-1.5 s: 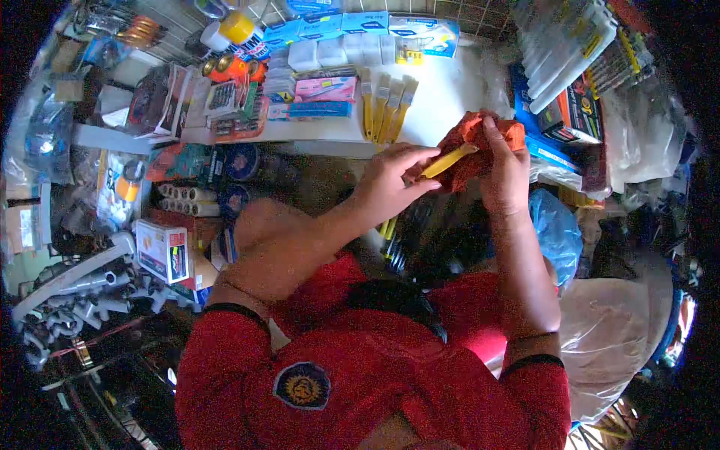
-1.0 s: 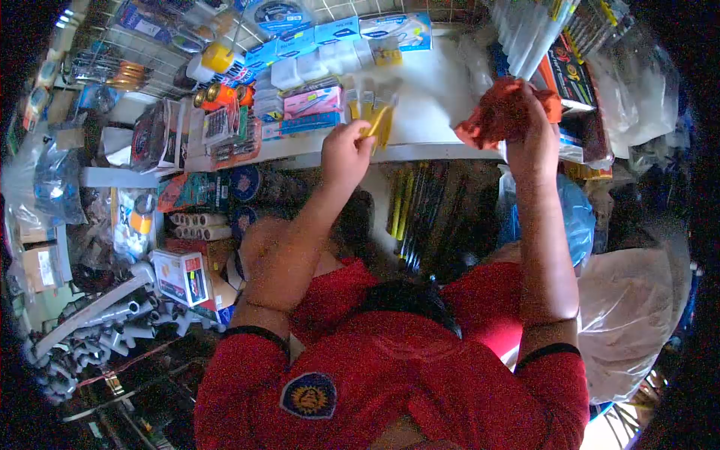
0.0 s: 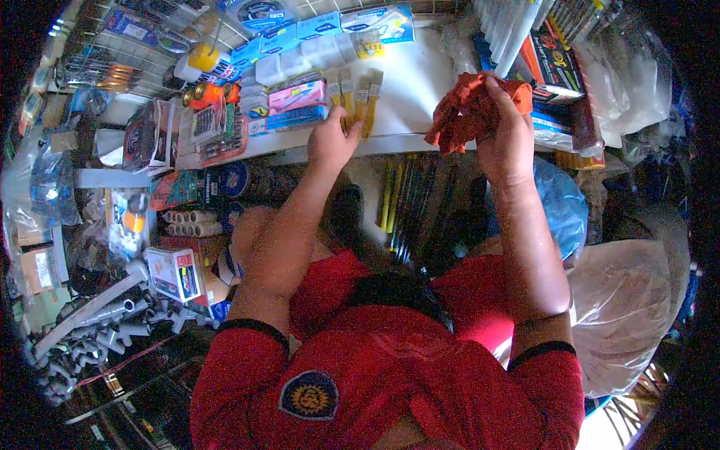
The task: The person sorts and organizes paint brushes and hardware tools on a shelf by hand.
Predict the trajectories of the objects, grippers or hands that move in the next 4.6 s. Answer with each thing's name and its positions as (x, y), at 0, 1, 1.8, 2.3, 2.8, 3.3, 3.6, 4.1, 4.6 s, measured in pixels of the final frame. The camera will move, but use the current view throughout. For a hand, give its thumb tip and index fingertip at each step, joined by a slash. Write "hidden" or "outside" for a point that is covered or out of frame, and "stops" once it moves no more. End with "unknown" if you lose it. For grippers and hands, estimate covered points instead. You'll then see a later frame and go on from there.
orange cloth: (470, 110) (465, 113) (466, 110) (468, 109) (475, 112) (463, 114) (486, 123) (391, 165) (381, 172)
yellow-handled paint brush: hidden hidden hidden hidden hidden hidden (323, 55) (369, 137) (333, 128)
left hand: (357, 125)/(344, 118) (357, 128)/(345, 113) (287, 73)/(283, 61) unknown
right hand: (493, 86)/(484, 73) (487, 86)/(476, 77) (494, 76)/(486, 73) (484, 73)/(477, 77) (491, 70)/(483, 78) (506, 73)/(470, 70) (579, 120)/(514, 53) (398, 178)/(378, 152) (380, 181)/(374, 166)

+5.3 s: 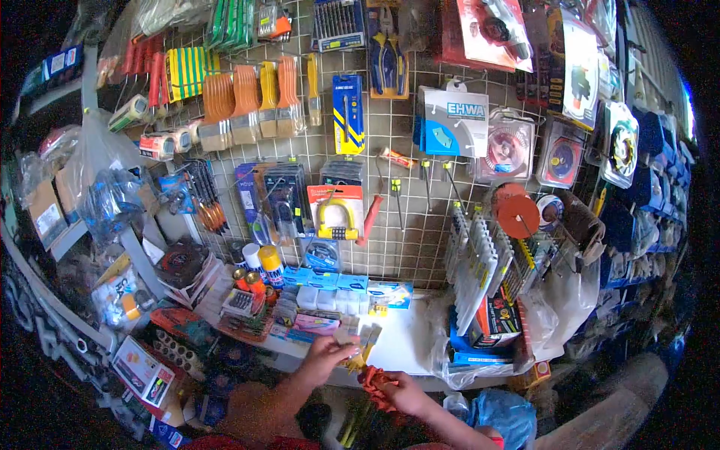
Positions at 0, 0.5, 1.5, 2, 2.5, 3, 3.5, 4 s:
orange cloth: (377, 386) (374, 400) (390, 364) (409, 365) (440, 350) (434, 354) (433, 356) (429, 357)
yellow-handled paint brush: (352, 352) (359, 364) (394, 367) (410, 368) (367, 345) stops
left hand: (356, 351)/(358, 339) (365, 372)/(376, 363) (375, 380)/(380, 368) (396, 383)/(398, 380) (355, 354)/(358, 352) (361, 363)/(359, 349) (360, 368)/(360, 351) (356, 369)/(363, 352)
right hand: (376, 383)/(369, 381) (378, 380)/(366, 383) (384, 373)/(417, 341) (422, 346)/(414, 350) (462, 333)/(456, 331) (455, 336)/(449, 335) (454, 336)/(445, 337) (452, 337)/(443, 338)

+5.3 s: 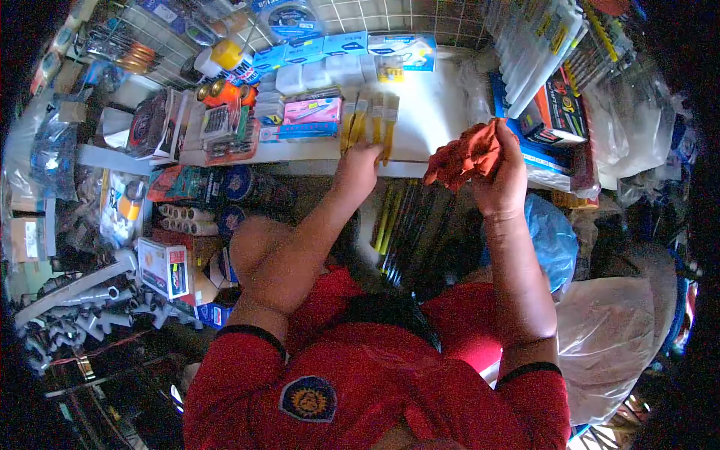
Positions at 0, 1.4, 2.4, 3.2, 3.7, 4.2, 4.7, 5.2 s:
orange cloth: (466, 155) (470, 155) (477, 152) (493, 154) (466, 160) (435, 168) (403, 176) (398, 182)
yellow-handled paint brush: hidden hidden hidden hidden hidden (291, 3) (381, 166) (365, 141)
left hand: (373, 165)/(381, 147) (354, 156)/(364, 137) unknown
right hand: (503, 124)/(491, 124) (504, 124)/(488, 127) (508, 110)/(495, 123) (518, 110)/(509, 119) unknown

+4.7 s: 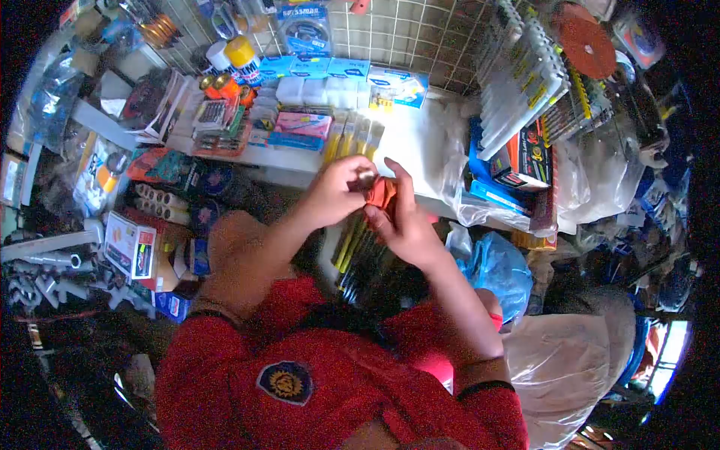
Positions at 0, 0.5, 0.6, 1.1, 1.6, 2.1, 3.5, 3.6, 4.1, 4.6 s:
orange cloth: (381, 193) (376, 199) (379, 203) (409, 176) (362, 220) (378, 214) (391, 229) (386, 228) (385, 231) (382, 234)
yellow-handled paint brush: (367, 180) (356, 159) (359, 167) (362, 172) (354, 172) (345, 173) (372, 155) stops
left hand: (376, 198)/(376, 178) (356, 167)/(357, 159) (364, 181)/(366, 177) (365, 189)/(370, 191) (369, 225)/(374, 216) (344, 173)/(340, 148) (374, 177)/(374, 157) (372, 178)/(372, 159) (372, 178)/(373, 155) (365, 176)/(373, 160)
right hand: (372, 211)/(387, 170) (364, 202)/(361, 204) (367, 202)/(365, 206) (446, 194)/(408, 157) (368, 237)/(378, 201) (381, 228)/(379, 207) (393, 231)/(405, 224) (392, 230)/(403, 223) (389, 235)/(400, 226) (388, 236)/(400, 230)

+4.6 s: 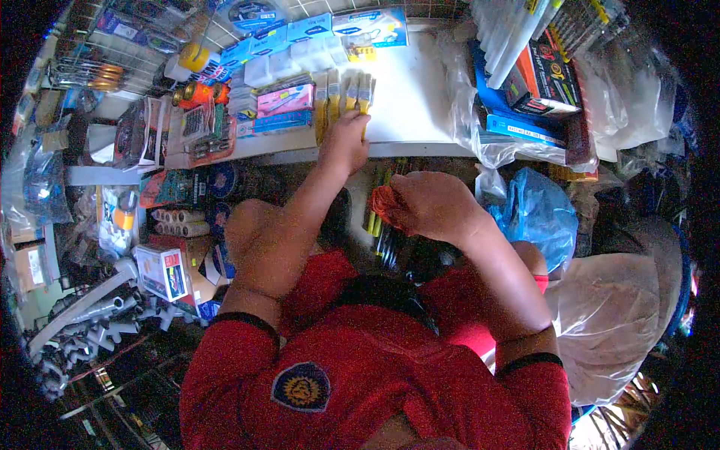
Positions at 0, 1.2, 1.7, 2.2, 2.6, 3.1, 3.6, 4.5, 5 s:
orange cloth: (386, 206) (387, 210) (392, 205) (413, 203) (415, 197) (409, 206) (405, 202) (345, 162) (350, 185)
yellow-handled paint brush: hidden hidden hidden hidden hidden hidden hidden (141, 137) (344, 218)
left hand: (363, 137)/(368, 117) (372, 125)/(378, 125) unknown
right hand: (393, 208)/(408, 196) (383, 216)/(398, 201) (386, 215)/(393, 204) (403, 210)/(411, 207) (406, 201)/(414, 203) (398, 214)/(406, 211) (395, 211)/(403, 215) (351, 194)/(353, 143) (352, 187)/(344, 179)

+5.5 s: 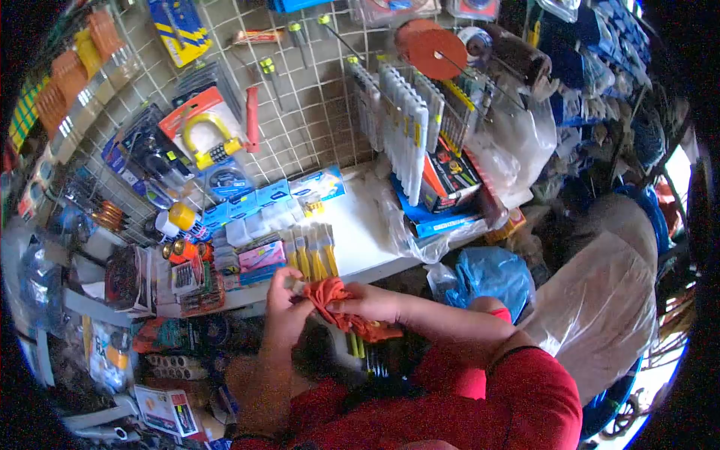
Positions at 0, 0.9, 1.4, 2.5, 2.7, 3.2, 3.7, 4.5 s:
orange cloth: (335, 304) (369, 258) (351, 276) (413, 216) (392, 238) (379, 229) (347, 211) (340, 202)
yellow-handled paint brush: (299, 291) (287, 295) (344, 308) (336, 271) (338, 277) (342, 302) (298, 286) (295, 274)
left hand: (320, 295)/(300, 276) (255, 267)/(268, 257) (346, 289)/(337, 270) (331, 287)/(332, 279) (333, 293)/(332, 280) (345, 302)/(339, 286) (296, 295)/(295, 291) (294, 285)/(294, 284)
right hand: (331, 308)/(326, 306) (395, 238)/(358, 235) (347, 280)/(347, 254) (413, 207)/(409, 202) (402, 211)/(396, 211) (391, 219)/(392, 200) (353, 209)/(352, 187) (315, 268)/(289, 250)

